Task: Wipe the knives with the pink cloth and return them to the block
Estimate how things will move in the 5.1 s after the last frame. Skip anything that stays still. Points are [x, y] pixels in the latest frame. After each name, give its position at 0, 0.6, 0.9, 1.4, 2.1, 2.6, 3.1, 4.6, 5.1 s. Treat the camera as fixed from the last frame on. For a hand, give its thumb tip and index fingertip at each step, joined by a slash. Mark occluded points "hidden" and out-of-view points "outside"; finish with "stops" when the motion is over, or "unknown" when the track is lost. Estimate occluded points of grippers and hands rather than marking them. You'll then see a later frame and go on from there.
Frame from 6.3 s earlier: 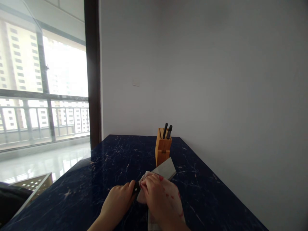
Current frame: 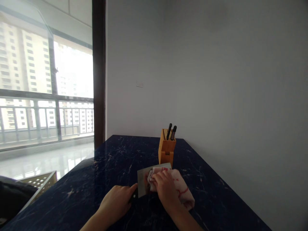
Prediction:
left hand: [126, 202]/[138, 188] [126, 202]/[140, 187] [127, 203]/[140, 186] [132, 201]/[143, 186] stops
right hand: [156, 179]/[152, 181] [158, 177]/[153, 170] [160, 174]/[159, 169] [157, 176]/[154, 169] [156, 178]/[156, 169] [159, 176]/[157, 169] [162, 175]/[159, 168] [158, 177]/[156, 175] [155, 182]/[149, 181]

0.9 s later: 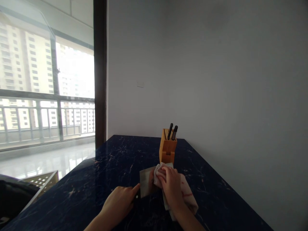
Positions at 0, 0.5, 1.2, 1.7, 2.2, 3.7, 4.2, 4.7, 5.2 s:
left hand: [128, 204]/[141, 187] [133, 202]/[144, 187] [131, 203]/[143, 186] [131, 203]/[142, 187] [130, 203]/[141, 187] [131, 202]/[141, 186] [131, 201]/[139, 190] [130, 201]/[138, 192] [130, 201]/[137, 194]
right hand: [162, 175]/[160, 170] [158, 176]/[155, 170] [158, 178]/[158, 170] [161, 177]/[159, 170] [164, 176]/[160, 168] [160, 178]/[157, 176] [157, 183]/[150, 182] [160, 181]/[154, 178] [155, 189]/[149, 188]

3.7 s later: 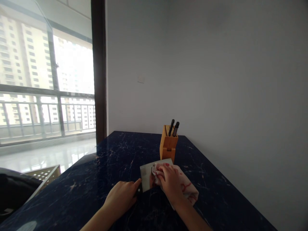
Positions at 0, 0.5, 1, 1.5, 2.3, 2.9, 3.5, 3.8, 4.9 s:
left hand: [132, 196]/[142, 180] [131, 194]/[140, 184] [130, 194]/[139, 186] [130, 194]/[138, 188] [132, 195]/[144, 181] stops
right hand: [160, 173]/[158, 171] [157, 177]/[151, 176] [161, 176]/[154, 173] [155, 184]/[150, 182] [159, 172]/[154, 167] [157, 179]/[151, 172] [157, 187]/[151, 179] [161, 183]/[155, 175] [161, 176]/[156, 171]

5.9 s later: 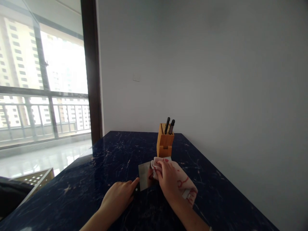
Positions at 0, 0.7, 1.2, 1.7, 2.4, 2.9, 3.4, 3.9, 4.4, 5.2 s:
steel cleaver with black handle: [147, 175] [146, 176] [145, 172] [147, 176] [143, 174] [146, 178] [147, 186] [152, 164] stops
pink patterned cloth: [181, 180] [180, 179] [179, 181] [181, 180] [175, 181] [176, 181] [176, 181] [175, 185] stops
left hand: [130, 194]/[140, 179] [130, 194]/[140, 179] [135, 189]/[137, 176] [140, 190]/[141, 180] [141, 193]/[142, 182] [143, 193]/[145, 180] [144, 195]/[146, 182] [141, 191]/[142, 182] [138, 192]/[141, 181] [137, 192]/[140, 180]
right hand: [159, 169]/[158, 164] [157, 172]/[152, 163] [157, 174]/[153, 167] [158, 170]/[156, 168] [151, 178]/[147, 176] [153, 175]/[148, 172] [152, 175]/[146, 170] [151, 182]/[145, 179] [148, 188]/[145, 187] [148, 187]/[145, 187]

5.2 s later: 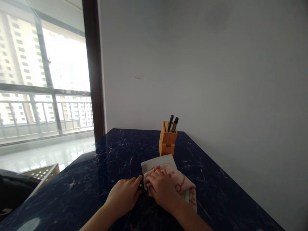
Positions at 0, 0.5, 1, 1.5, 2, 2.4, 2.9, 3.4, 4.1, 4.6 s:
steel cleaver with black handle: [154, 164] [162, 172] [152, 175] [152, 177] [155, 162] [155, 163] [155, 164] [152, 180] [156, 174] [152, 166]
pink patterned cloth: [179, 184] [181, 180] [183, 182] [183, 182] [181, 183] [180, 184] [180, 185] [182, 185] [187, 191] [185, 187]
left hand: [141, 189]/[143, 177] [144, 190]/[149, 178] [143, 189]/[148, 177] [142, 188]/[149, 176] [142, 188]/[147, 177] [141, 188]/[146, 178] [141, 189]/[145, 177] [143, 193]/[150, 179] [144, 190]/[147, 178] [142, 189]/[146, 177]
right hand: [151, 184]/[148, 185] [154, 174]/[150, 171] [160, 169]/[156, 165] [158, 169]/[154, 165] [155, 175]/[150, 173] [152, 182]/[148, 183] [151, 185]/[148, 184] [158, 169]/[155, 165] [177, 163]/[174, 160] [160, 177]/[154, 177]

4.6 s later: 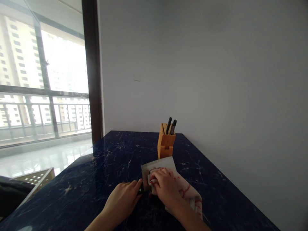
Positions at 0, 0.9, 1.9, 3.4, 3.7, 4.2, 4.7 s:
steel cleaver with black handle: [150, 169] [154, 174] [157, 177] [153, 168] [154, 167] [155, 177] [158, 176]
pink patterned cloth: [183, 191] [196, 192] [196, 193] [182, 192] [182, 192] [187, 194] [187, 198]
right hand: [158, 180]/[152, 181] [178, 174]/[172, 171] [181, 162]/[179, 159] [152, 184]/[147, 189] [151, 182]/[147, 186] [165, 167]/[161, 166] [180, 169]/[176, 168]

